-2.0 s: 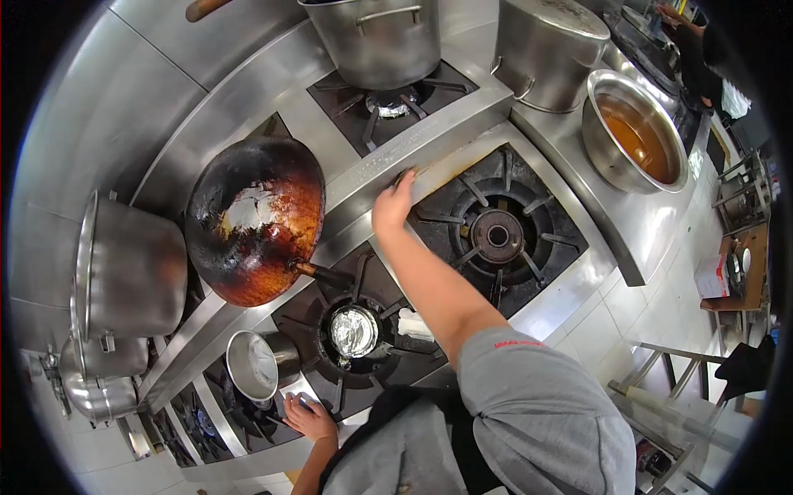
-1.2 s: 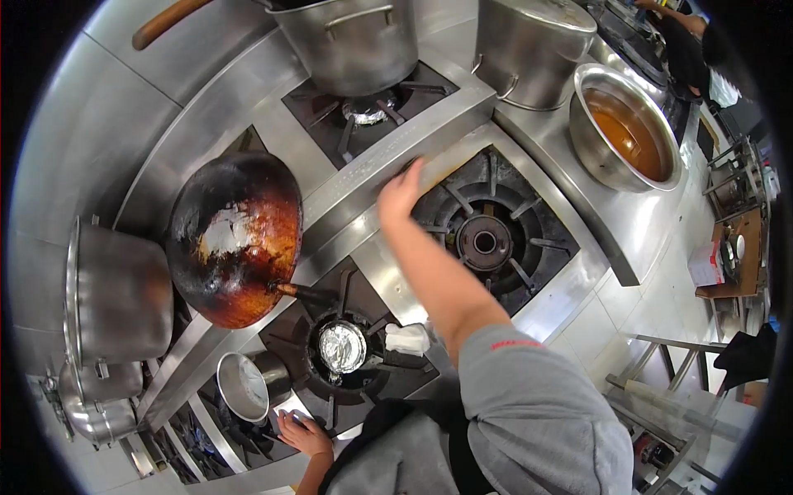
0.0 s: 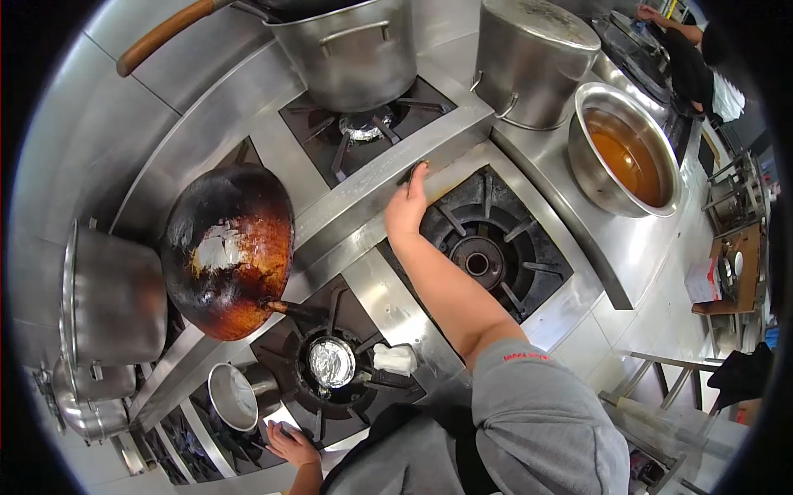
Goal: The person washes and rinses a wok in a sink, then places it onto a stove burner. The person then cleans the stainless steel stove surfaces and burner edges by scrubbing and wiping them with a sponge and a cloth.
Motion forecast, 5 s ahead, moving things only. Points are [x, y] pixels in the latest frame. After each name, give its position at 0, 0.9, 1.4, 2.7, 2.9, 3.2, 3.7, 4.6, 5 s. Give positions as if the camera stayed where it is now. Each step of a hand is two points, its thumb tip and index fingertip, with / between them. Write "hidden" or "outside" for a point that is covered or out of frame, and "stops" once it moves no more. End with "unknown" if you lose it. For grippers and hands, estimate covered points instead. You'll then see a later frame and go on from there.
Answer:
dark green and yellow scouring sponge: [413, 172] [367, 198] [374, 193] [379, 218] [453, 168] [348, 252] [431, 191] [434, 188] [423, 198]
left hand: [290, 426]/[279, 421] [291, 428]/[277, 422] [291, 428]/[278, 422] [297, 437]/[283, 440] [296, 440]/[280, 447] [291, 443]/[276, 452] stops
right hand: [404, 172]/[421, 158] [359, 211]/[382, 180] [369, 203]/[390, 177] [394, 224]/[379, 220] [456, 168]/[445, 164] [357, 251]/[352, 251] [438, 182]/[430, 187] [435, 184]/[430, 186] [427, 196]/[420, 198]

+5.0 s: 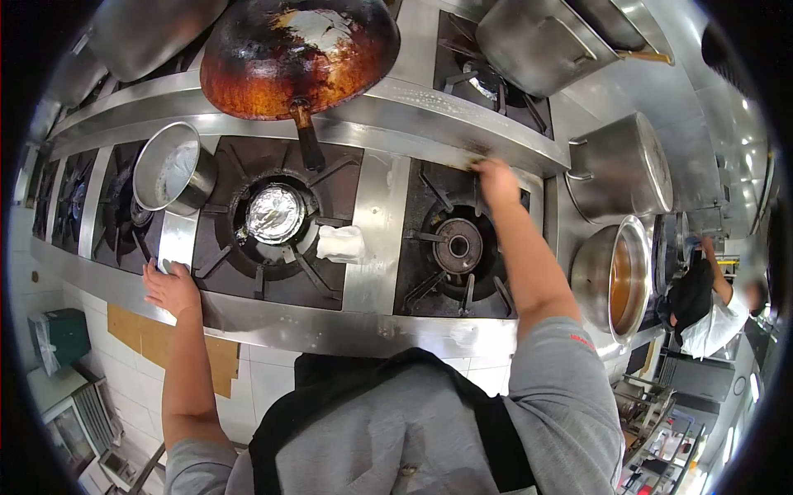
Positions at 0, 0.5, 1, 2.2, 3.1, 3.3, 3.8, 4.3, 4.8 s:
dark green and yellow scouring sponge: [477, 166] [458, 159] [472, 162] [429, 152] [378, 142] [430, 151] [464, 163] [516, 176] [537, 183]
right hand: [482, 167]/[474, 163] [465, 164]/[457, 159] [476, 163]/[470, 160] [436, 153]/[431, 154] [382, 149]/[378, 146] [437, 155]/[427, 151] [473, 169]/[466, 164] [523, 181]/[517, 177] [537, 180]/[534, 176]

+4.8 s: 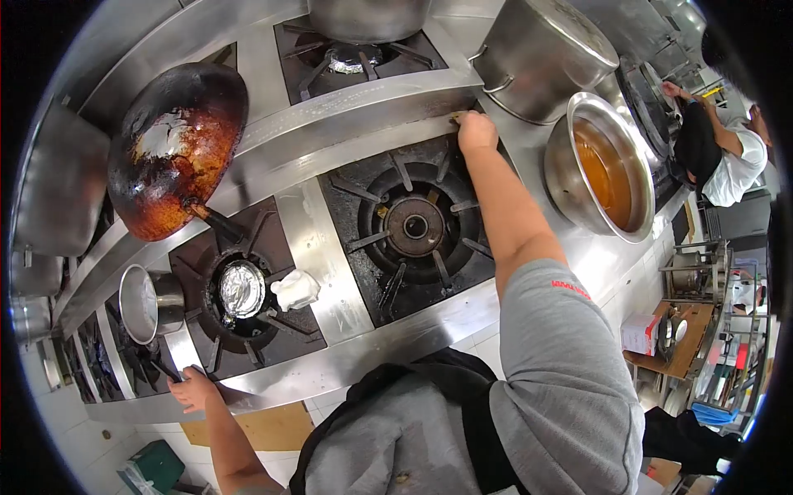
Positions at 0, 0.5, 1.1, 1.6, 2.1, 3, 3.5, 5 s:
dark green and yellow scouring sponge: [458, 119] [407, 126] [337, 145] [430, 110] [335, 132] [443, 107] [430, 97] [304, 135]
right hand: [456, 117]/[452, 114] [412, 128]/[412, 128] [339, 156]/[339, 151] [431, 113]/[434, 109] [328, 131]/[352, 121] [426, 100]/[438, 99] [396, 93]/[427, 90] [288, 131]/[325, 118]

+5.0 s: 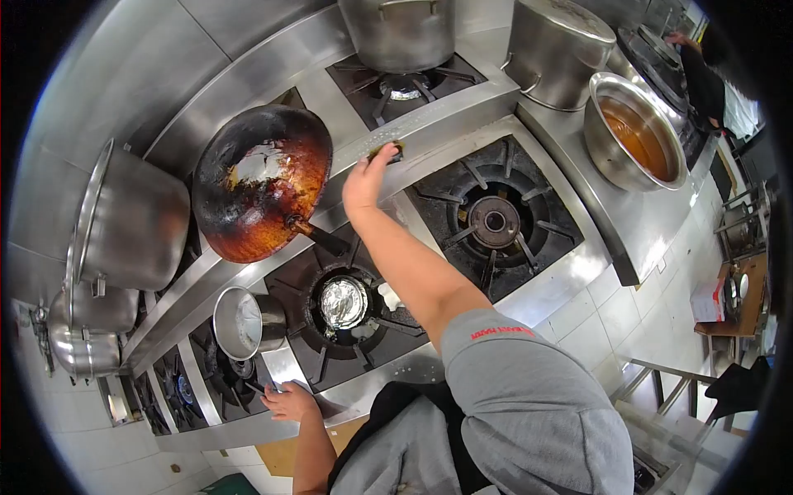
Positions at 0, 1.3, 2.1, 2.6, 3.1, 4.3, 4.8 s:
dark green and yellow scouring sponge: [388, 153] [491, 136] [400, 178] [474, 132] [444, 149] [468, 142] [499, 120]
left hand: [282, 384]/[266, 384] [408, 494]/[386, 493] [399, 484]/[380, 483] outside outside [386, 489]/[369, 485] [393, 487]/[378, 485]
right hand: [373, 152]/[403, 138] [490, 138]/[483, 139] [411, 174]/[407, 173] [474, 133]/[469, 132] [441, 150]/[433, 149] [479, 136]/[471, 135] [502, 121]/[497, 121]

